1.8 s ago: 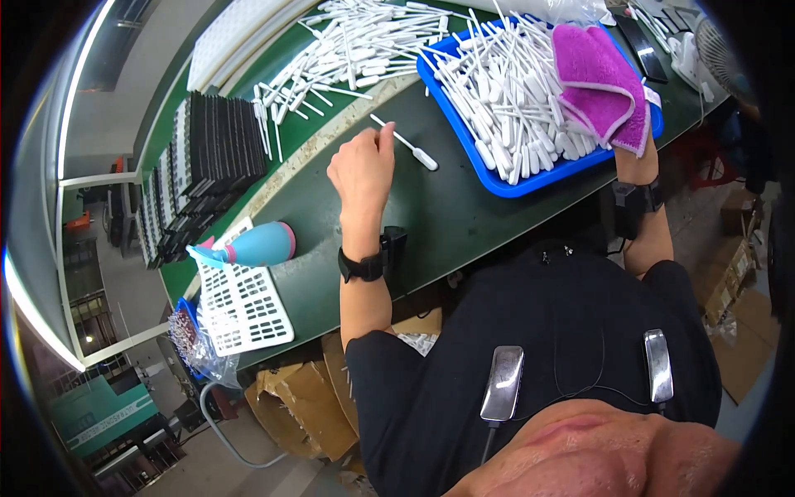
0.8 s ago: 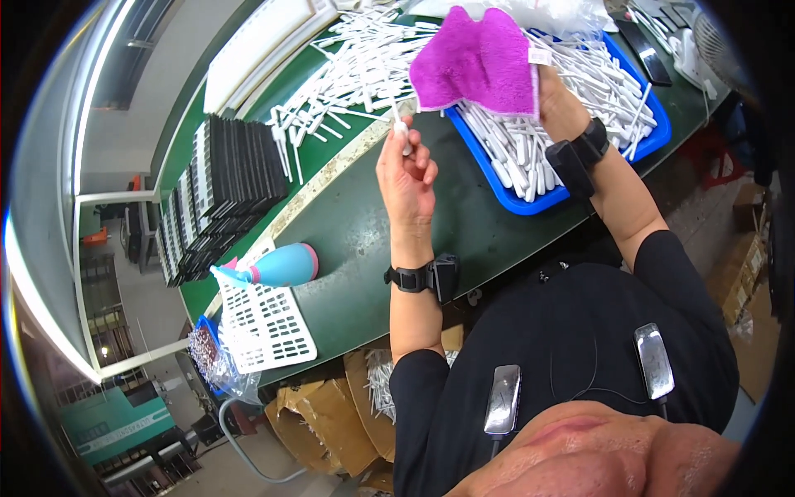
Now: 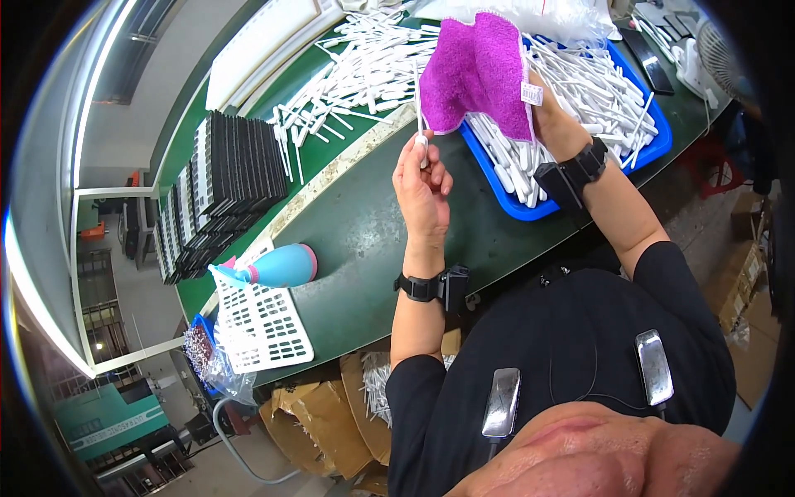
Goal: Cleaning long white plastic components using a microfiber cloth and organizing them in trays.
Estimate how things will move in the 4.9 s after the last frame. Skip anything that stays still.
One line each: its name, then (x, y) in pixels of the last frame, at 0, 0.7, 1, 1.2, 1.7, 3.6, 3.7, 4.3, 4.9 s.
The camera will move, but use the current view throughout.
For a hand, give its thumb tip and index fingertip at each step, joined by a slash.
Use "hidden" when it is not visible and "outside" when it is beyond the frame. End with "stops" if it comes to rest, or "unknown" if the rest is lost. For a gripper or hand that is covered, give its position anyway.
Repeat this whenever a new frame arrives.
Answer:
purple microfiber cloth: (478, 75) (478, 73) (476, 99) (466, 105) (476, 104) (486, 100) (483, 101) (489, 113) (471, 127)
long white plastic stick: (420, 124) (409, 122) (516, 92) outside hidden hidden hidden hidden hidden
left hand: (417, 144)/(429, 133) (409, 137)/(422, 123) (473, 76)/(486, 91) outside (400, 27)/(400, 28) (389, 148)/(396, 139) (388, 149)/(395, 140) (488, 164)/(497, 173) (433, 156)/(440, 155)
right hand: (499, 63)/(472, 53) (503, 58)/(467, 46) (471, 76)/(452, 81) (462, 79)/(440, 84) (488, 81)/(461, 77) (507, 64)/(470, 63) (503, 63)/(471, 64) (482, 88)/(462, 91) (455, 120)/(437, 110)

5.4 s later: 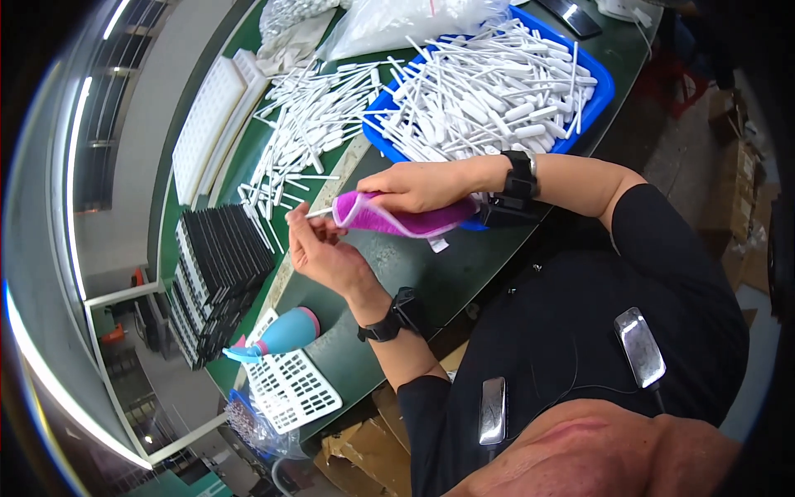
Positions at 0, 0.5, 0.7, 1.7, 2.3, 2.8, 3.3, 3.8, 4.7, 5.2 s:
purple microfiber cloth: (400, 217) (461, 202) (495, 185) (567, 52) (446, 61) (438, 84) (433, 87) (401, 122) (400, 167) (409, 206)
long white plastic stick: (325, 211) (376, 167) (416, 143) hidden hidden hidden hidden hidden hidden hidden
long white plastic stick: hidden hidden hidden (303, 144) (325, 184) (333, 181) (336, 182) (356, 166) (361, 198) (346, 196)
left hand: (294, 216)/(310, 204) (303, 177)/(322, 167) (339, 133)/(363, 124) (314, 163)/(306, 168) (345, 187)/(354, 179) (344, 195)/(358, 181) (343, 198)/(358, 180) (356, 186)/(380, 172) (352, 196)/(370, 205) (322, 198)/(340, 190)
right hand: (372, 208)/(360, 206) (433, 163)/(414, 173) (481, 148)/(463, 166) (583, 68)/(556, 43) (465, 56)/(445, 53) (474, 65)/(443, 75) (470, 71)/(438, 84) (398, 98)/(377, 107) (385, 165)/(369, 162) (392, 204)/(379, 205)

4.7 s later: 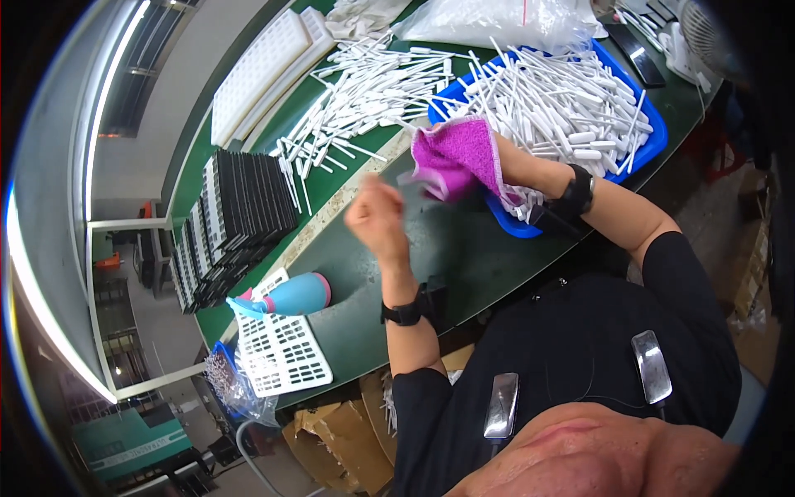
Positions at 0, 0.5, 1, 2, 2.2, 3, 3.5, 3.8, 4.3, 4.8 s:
purple microfiber cloth: (457, 158) (457, 198) (455, 198) (453, 198) (453, 198) (449, 198) (460, 148) (473, 199) (479, 209) (466, 169)
long white plastic stick: (411, 179) (397, 173) (392, 169) (395, 173) (395, 171) (396, 171) (396, 175) (388, 184) (393, 182) (381, 185)
left hand: (403, 175)/(417, 187) (372, 169)/(392, 165) (380, 172)/(392, 159) (375, 178)/(388, 169) (379, 176)/(386, 167) (377, 177)/(376, 165) (349, 188)/(347, 175) (346, 186)/(345, 173) (350, 181)/(351, 164) (333, 188)/(341, 176)
right hand: (444, 152)/(427, 146) (441, 192)/(427, 190) (440, 186)/(423, 184) unknown

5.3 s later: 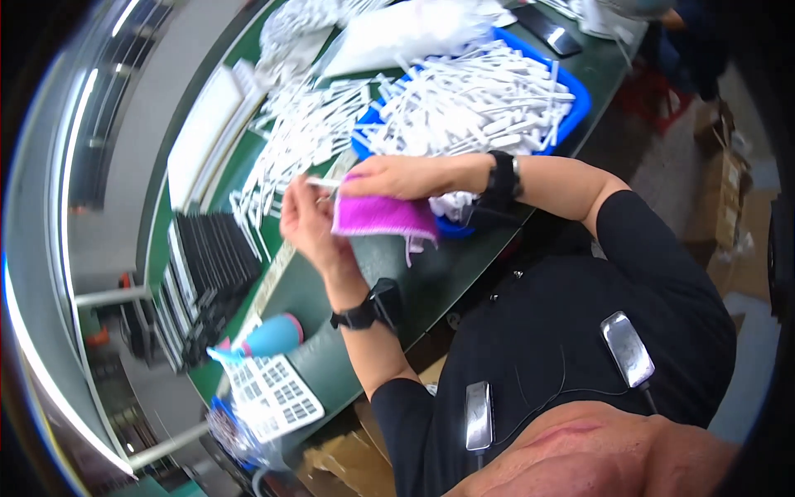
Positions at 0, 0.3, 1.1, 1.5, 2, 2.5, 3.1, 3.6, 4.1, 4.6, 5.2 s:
purple microfiber cloth: (383, 214) (447, 205) (557, 130) (509, 136) (396, 129) (378, 138) (377, 149) (372, 147) (361, 149) (373, 149) (371, 233)
long white plastic stick: (328, 183) (343, 150) hidden hidden hidden hidden hidden hidden hidden hidden hidden
long white plastic stick: hidden hidden hidden (334, 151) (298, 165) (334, 172) (386, 185) (373, 173) (358, 155) (332, 181) (303, 212)
left hand: (298, 181)/(307, 176) (278, 141)/(286, 133) (365, 92)/(369, 92) (320, 159)/(315, 151) (311, 197)/(299, 192) (378, 187)/(380, 185) (389, 187)/(399, 192) (374, 190)/(383, 188) (374, 189)/(380, 188) (382, 184)/(386, 180) (287, 221)/(304, 219)
right hand: (346, 188)/(344, 193) (406, 166)/(395, 184) (585, 99)/(557, 89) (491, 92)/(461, 90) (396, 87)/(370, 98) (352, 117)/(349, 133) (350, 112)/(349, 130) (353, 105)/(323, 123) (349, 105)/(319, 121) (349, 109)/(348, 138) (321, 205)/(327, 221)

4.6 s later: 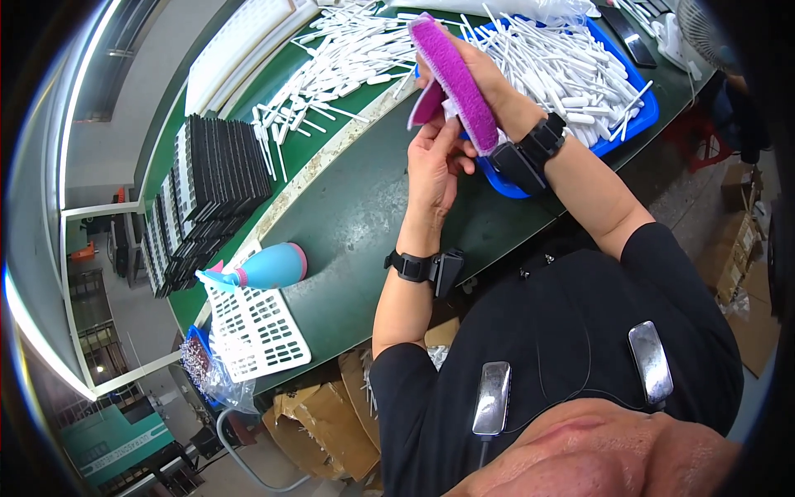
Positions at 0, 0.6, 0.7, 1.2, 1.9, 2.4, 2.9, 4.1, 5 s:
purple microfiber cloth: (450, 82) (427, 167) (430, 166) (448, 204) (608, 97) (586, 73) (421, 65) (378, 101) (405, 120)
long white plastic stick: (399, 100) (355, 125) (348, 130) (360, 150) hidden hidden hidden hidden hidden
long white plastic stick: hidden hidden hidden hidden (388, 77) (341, 84) (343, 109) (334, 117) (423, 120)
left hand: (452, 119)/(455, 117) (334, 130)/(353, 134) (329, 127)/(352, 132) (314, 143)/(342, 141) (379, 82)/(376, 76) (349, 112)/(348, 108) (350, 140)/(359, 130) (345, 138)/(346, 125) (418, 131)/(430, 131)
right hand: (437, 34)/(426, 63) (382, 120)/(377, 143) (382, 128)/(380, 151) (427, 174)/(417, 164) (607, 51)/(604, 50) (569, 18)/(540, 21) (445, 23)/(413, 26) (402, 85)/(381, 79) (400, 89)/(386, 93)

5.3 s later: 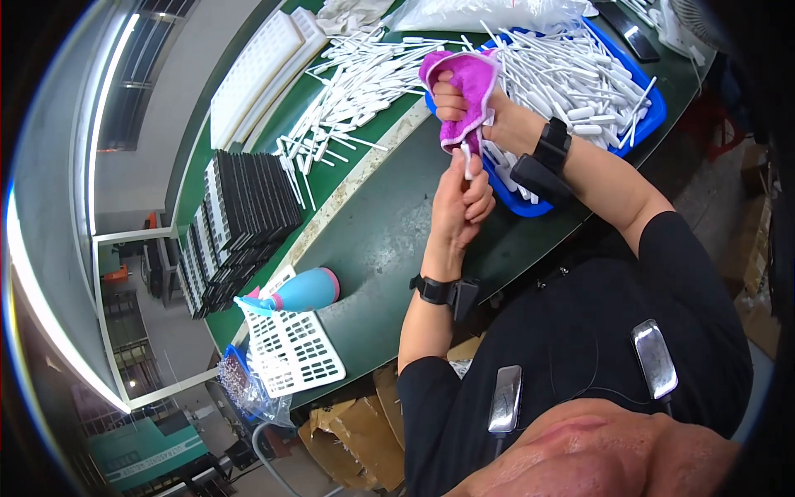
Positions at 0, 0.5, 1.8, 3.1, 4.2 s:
purple microfiber cloth: (465, 97) (424, 170) (596, 49) (473, 52) (470, 72)
long white plastic stick: (356, 139) (356, 139) (356, 139) (370, 172) (377, 161)
left hand: (456, 157)/(471, 171) (363, 179)/(377, 177) (362, 164)/(376, 158) (367, 164)/(365, 152) (395, 160)/(384, 144)
right hand: (451, 77)/(442, 83) (407, 140)/(395, 146) (599, 39)/(596, 25) (504, 29)/(480, 20) (482, 45)/(463, 44)

